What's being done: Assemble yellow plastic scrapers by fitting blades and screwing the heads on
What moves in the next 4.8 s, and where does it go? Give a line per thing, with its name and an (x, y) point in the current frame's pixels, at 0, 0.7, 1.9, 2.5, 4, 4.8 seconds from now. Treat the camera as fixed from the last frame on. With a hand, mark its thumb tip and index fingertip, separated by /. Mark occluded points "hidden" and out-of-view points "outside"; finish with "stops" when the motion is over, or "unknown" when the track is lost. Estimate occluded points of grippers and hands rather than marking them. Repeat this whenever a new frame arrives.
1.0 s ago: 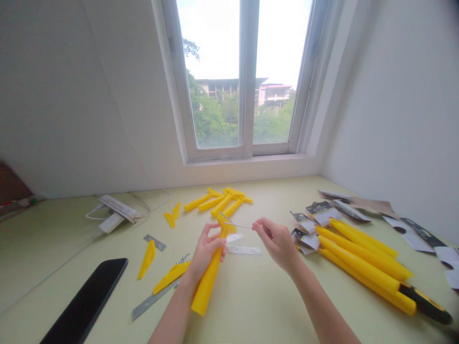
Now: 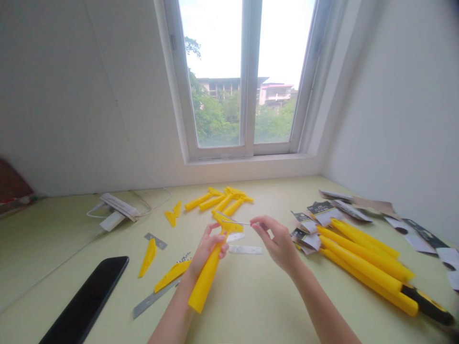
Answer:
right hand: (257, 225)/(252, 226) (256, 227)/(254, 225) (259, 226)/(259, 226) (262, 226)/(256, 225) (259, 226)/(256, 218) (260, 224)/(261, 216)

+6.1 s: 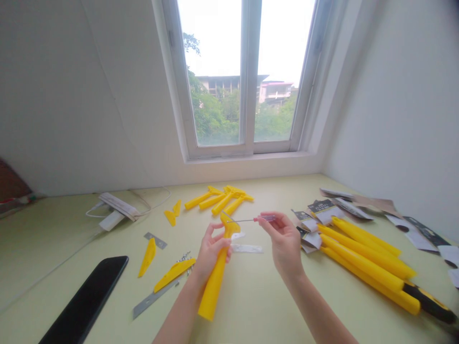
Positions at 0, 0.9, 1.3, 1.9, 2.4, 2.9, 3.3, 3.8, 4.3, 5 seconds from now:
right hand: (261, 220)/(265, 214) (263, 222)/(258, 218) (264, 221)/(260, 211) (270, 219)/(270, 206) (264, 224)/(263, 208) (263, 223)/(263, 210) (264, 224)/(267, 206) (267, 226)/(268, 207) (268, 226)/(279, 206) (270, 228)/(267, 211)

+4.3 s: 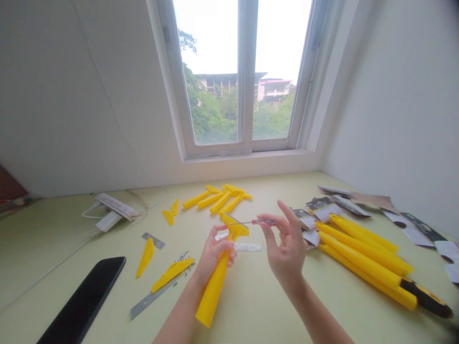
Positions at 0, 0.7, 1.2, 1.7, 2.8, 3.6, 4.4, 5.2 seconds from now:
left hand: (234, 242)/(227, 229) (234, 242)/(226, 228) (232, 240)/(224, 227) (230, 236)/(221, 226) (231, 236)/(222, 223) (228, 234)/(222, 221) (231, 236)/(223, 224) (233, 238)/(224, 225)
right hand: (266, 224)/(277, 205) (268, 227)/(264, 209) (268, 224)/(262, 215) (261, 220)/(258, 213) (263, 222)/(259, 220) (262, 223)/(258, 219) (264, 221)/(266, 221) (266, 220)/(267, 207)

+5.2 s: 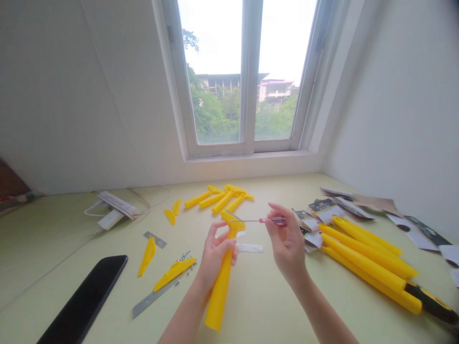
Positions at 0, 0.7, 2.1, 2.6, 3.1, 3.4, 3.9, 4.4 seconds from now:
yellow plastic scraper: (224, 269) (223, 267) (223, 267) (223, 266) (222, 266) (223, 267) (223, 266) (218, 262)
left hand: (236, 238)/(227, 225) (234, 236)/(225, 223) (235, 236)/(226, 223) (233, 236)/(224, 222) (233, 236)/(224, 222) (234, 237)/(225, 223) (234, 237)/(224, 223) (225, 230)/(218, 220)
right hand: (270, 220)/(271, 208) (266, 222)/(264, 222) (265, 220)/(270, 234) (261, 223)/(264, 232) (262, 223)/(263, 229) (263, 221)/(262, 221) (261, 222)/(263, 225) (264, 220)/(261, 217)

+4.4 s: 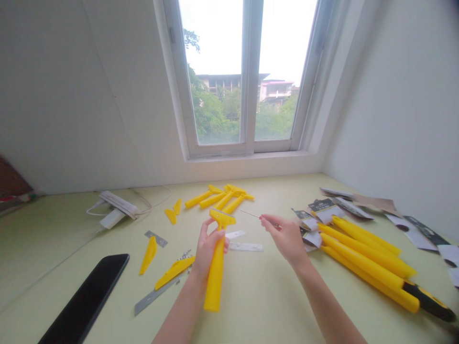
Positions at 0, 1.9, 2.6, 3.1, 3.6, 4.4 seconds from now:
yellow plastic scraper: (217, 261) (195, 253) (218, 265) (223, 269) (222, 269) (220, 266)
small screwdriver with clear and red handle: (260, 219) (258, 234) hidden hidden hidden (259, 234)
left hand: (224, 229)/(217, 219) (196, 222)/(192, 213) (226, 234)/(222, 222) (234, 239)/(231, 224) (236, 242)/(233, 225) (229, 238)/(223, 225)

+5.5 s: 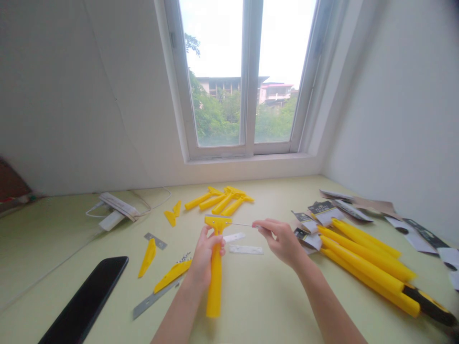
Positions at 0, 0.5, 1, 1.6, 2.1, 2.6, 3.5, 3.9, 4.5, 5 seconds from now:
yellow plastic scraper: (216, 266) (216, 265) (215, 266) (215, 267) (215, 266) (215, 266) (217, 272) (215, 275) stops
left hand: (224, 237)/(217, 227) (223, 237)/(216, 227) (227, 239)/(220, 228) (229, 239)/(222, 227) (231, 242)/(224, 226) (229, 240)/(222, 224) (235, 246)/(227, 230) (231, 242)/(221, 231) (227, 242)/(219, 231) (226, 242)/(216, 233)
right hand: (261, 228)/(251, 227) (262, 228)/(252, 228) (260, 226)/(258, 227) (261, 223)/(263, 226) (261, 224)/(262, 227) (257, 227)/(259, 226) (264, 222)/(260, 214) (251, 232)/(247, 219) (257, 231)/(251, 219) (260, 230)/(256, 217)

